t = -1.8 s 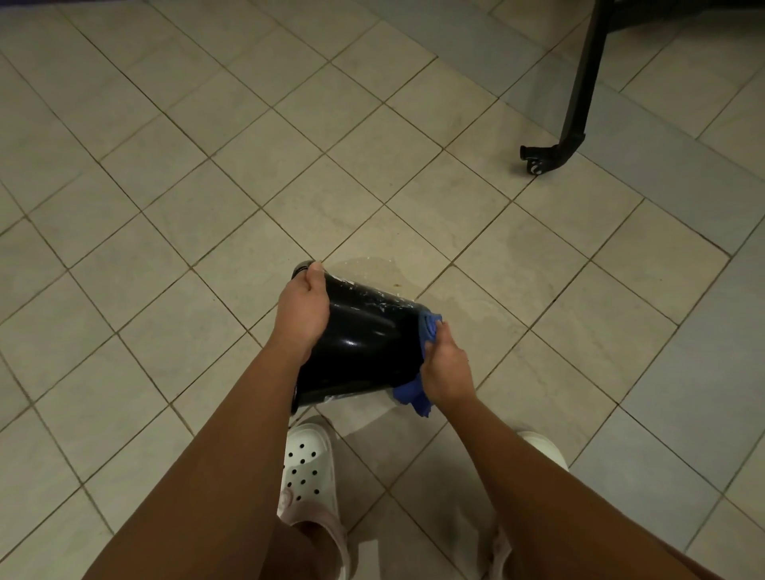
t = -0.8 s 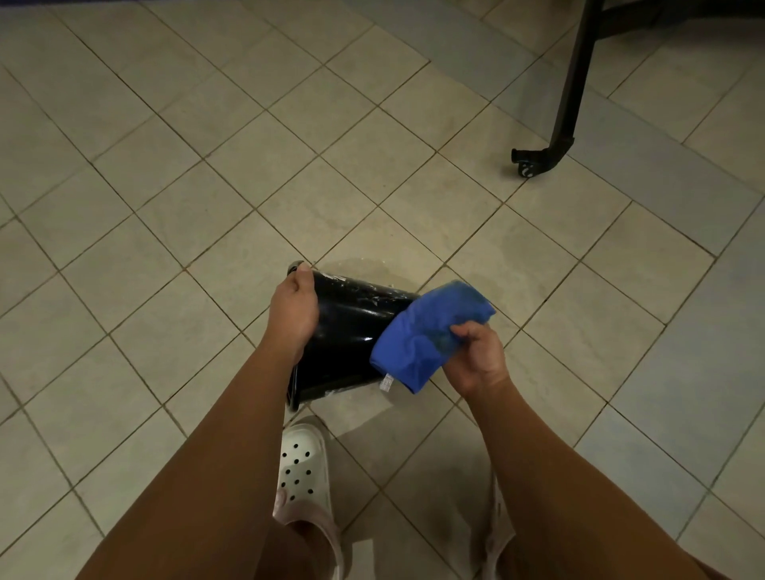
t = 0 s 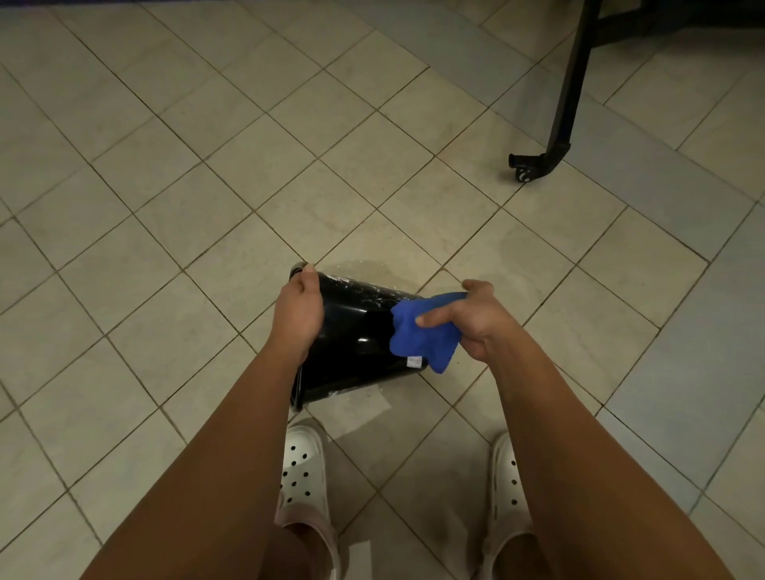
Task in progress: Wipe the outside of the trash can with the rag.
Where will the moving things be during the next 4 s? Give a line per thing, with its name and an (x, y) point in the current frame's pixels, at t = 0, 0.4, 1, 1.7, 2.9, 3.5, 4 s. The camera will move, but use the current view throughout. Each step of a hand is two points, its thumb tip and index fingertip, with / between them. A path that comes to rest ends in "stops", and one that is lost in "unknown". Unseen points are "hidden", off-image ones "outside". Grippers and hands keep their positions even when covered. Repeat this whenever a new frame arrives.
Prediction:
black trash can: (359, 337) (357, 338) (353, 339) (347, 341) (343, 344) (347, 337) (342, 336)
blue rag: (426, 331) (429, 305) (416, 333) (410, 338) (412, 337) (418, 337) (408, 338)
left hand: (306, 263)/(325, 280) (308, 263)/(325, 278) (306, 272)/(322, 286) (303, 266)/(321, 291) (288, 271)/(308, 301) (297, 267)/(311, 303) (294, 265)/(305, 302)
right hand: (417, 324)/(457, 284) (440, 287)/(444, 291) (400, 350)/(416, 343) (399, 367)/(413, 325) (400, 357)/(406, 325) (409, 362)/(417, 330) (399, 359)/(404, 330)

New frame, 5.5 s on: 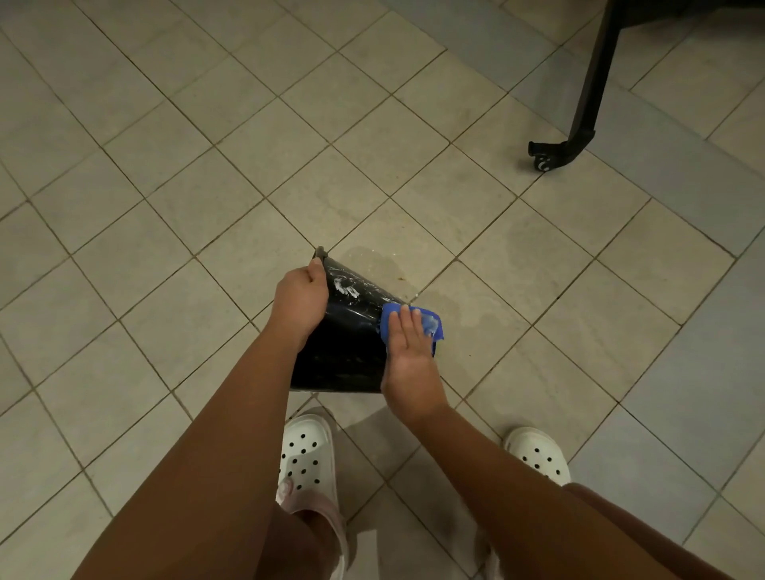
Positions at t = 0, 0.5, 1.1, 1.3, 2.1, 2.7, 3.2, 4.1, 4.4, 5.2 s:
blue rag: (409, 323) (406, 321) (415, 339) (407, 321) (398, 333) (395, 321) (397, 314) (396, 313) (378, 316) (376, 313)
left hand: (312, 254)/(325, 292) (306, 258)/(324, 291) (309, 256)/(327, 291) (315, 255)/(330, 290) (319, 256)/(334, 291) (320, 256)/(338, 287) (328, 256)/(342, 290) (330, 260)/(348, 292) (333, 264)/(346, 296) (332, 266)/(345, 301)
right hand: (397, 364)/(398, 317) (390, 350)/(395, 305) (395, 384)/(398, 339) (396, 354)/(399, 315) (382, 376)/(378, 328) (382, 358)/(384, 301) (380, 344)/(389, 292) (380, 328)/(388, 293) (361, 344)/(359, 307) (363, 337)/(359, 297)

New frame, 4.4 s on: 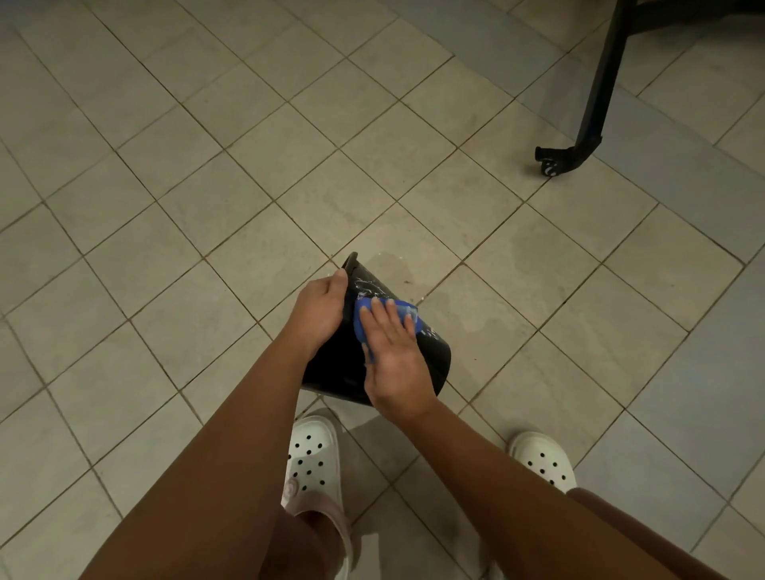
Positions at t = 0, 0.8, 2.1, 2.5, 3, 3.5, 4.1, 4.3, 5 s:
black trash can: (373, 342) (373, 344) (381, 336) (383, 327) (380, 328) (371, 339) (376, 331) (377, 323) (377, 324)
blue rag: (385, 319) (383, 316) (382, 308) (386, 301) (382, 307) (377, 337) (386, 332) (385, 321) (371, 326)
left hand: (341, 267)/(354, 299) (340, 269)/(352, 304) (344, 268)/(355, 302) (346, 263)/(357, 298) (343, 264)/(364, 290) (336, 264)/(350, 297) (335, 267)/(356, 287) (336, 266)/(357, 281) (336, 269)/(359, 281)
right hand: (368, 347)/(367, 309) (370, 340)/(366, 300) (363, 334)/(359, 288) (369, 323)/(367, 276) (365, 328)/(366, 282) (373, 377)/(366, 326) (367, 364)/(367, 320) (370, 352)/(371, 309) (354, 372)/(352, 318)

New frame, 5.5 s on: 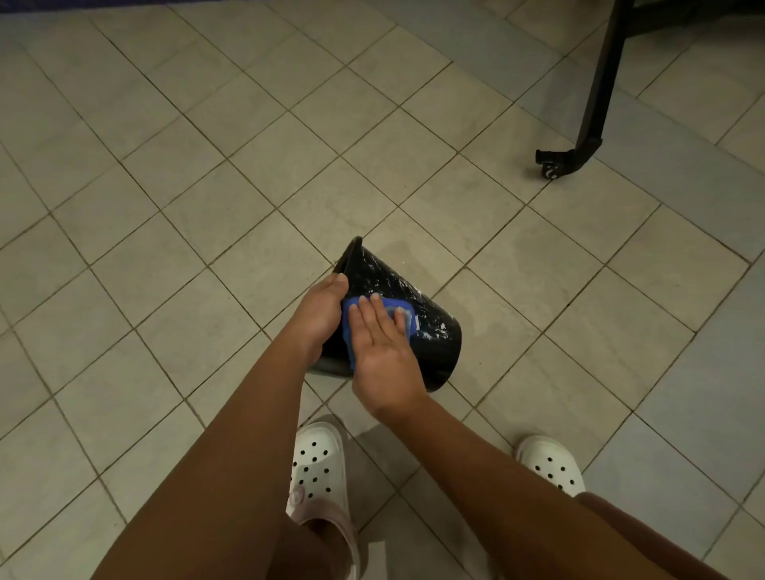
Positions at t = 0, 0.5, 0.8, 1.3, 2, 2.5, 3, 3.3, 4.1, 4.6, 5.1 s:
blue rag: (377, 321) (384, 313) (383, 322) (396, 303) (388, 329) (393, 328) (391, 333) (400, 326) (407, 323) (390, 333) (393, 332)
left hand: (342, 276)/(363, 286) (351, 278)/(370, 290) (347, 274)/(368, 287) (353, 278)/(374, 291) (341, 280)/(361, 296) (348, 279)/(370, 293) (339, 281)/(361, 296) (339, 282)/(359, 298) (335, 276)/(354, 288) (327, 265)/(355, 291) (327, 273)/(348, 283)
right hand: (363, 355)/(357, 305) (363, 346)/(360, 294) (357, 363)/(363, 313) (376, 327)/(375, 271) (345, 351)/(362, 309) (378, 356)/(384, 322) (377, 359)/(379, 333) (389, 359)/(394, 323) (389, 339)/(400, 316) (366, 361)/(375, 320) (383, 350)/(385, 318)

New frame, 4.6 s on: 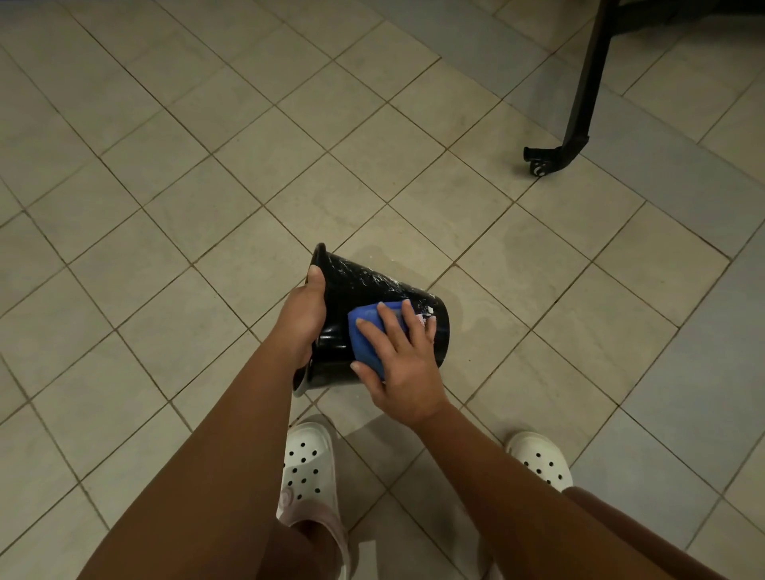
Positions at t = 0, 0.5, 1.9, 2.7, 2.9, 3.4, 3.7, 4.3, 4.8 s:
blue rag: (379, 331) (381, 330) (383, 340) (386, 344) (408, 339) (416, 343) (407, 341) (417, 343) (414, 345)
left hand: (314, 263)/(343, 290) (314, 271)/(336, 282) (317, 263)/(331, 271) (314, 266)/(328, 273) (316, 266)/(330, 275) (311, 266)/(327, 280) (311, 267)/(326, 276) stops
right hand: (354, 361)/(363, 319) (372, 349)/(374, 316) (386, 334)/(395, 300) (393, 325)/(405, 305) (414, 324)/(418, 303) (425, 335)/(431, 309) (414, 332)/(418, 298) (430, 335)/(439, 323) (431, 333)/(438, 332)

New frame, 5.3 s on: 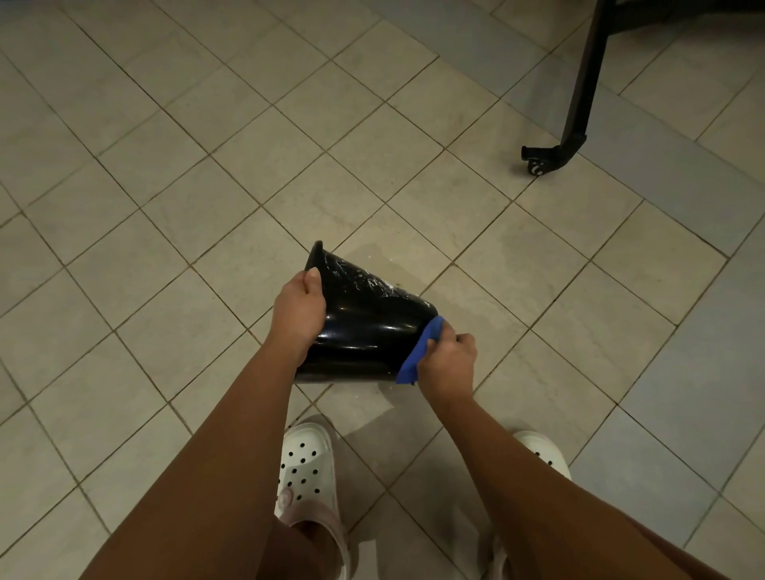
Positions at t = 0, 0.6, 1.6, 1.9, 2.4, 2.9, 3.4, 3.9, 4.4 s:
blue rag: (420, 350) (405, 338) (408, 353) (396, 349) (390, 354) (424, 362) (455, 352) (444, 346) (427, 343)
right hand: (433, 335)/(442, 318) (404, 351)/(407, 315) (414, 367)/(402, 342) (399, 360)/(384, 342) (393, 365)/(375, 352) (427, 396)/(403, 377) (457, 351)/(457, 325) (450, 340)/(452, 317) (424, 351)/(427, 323)

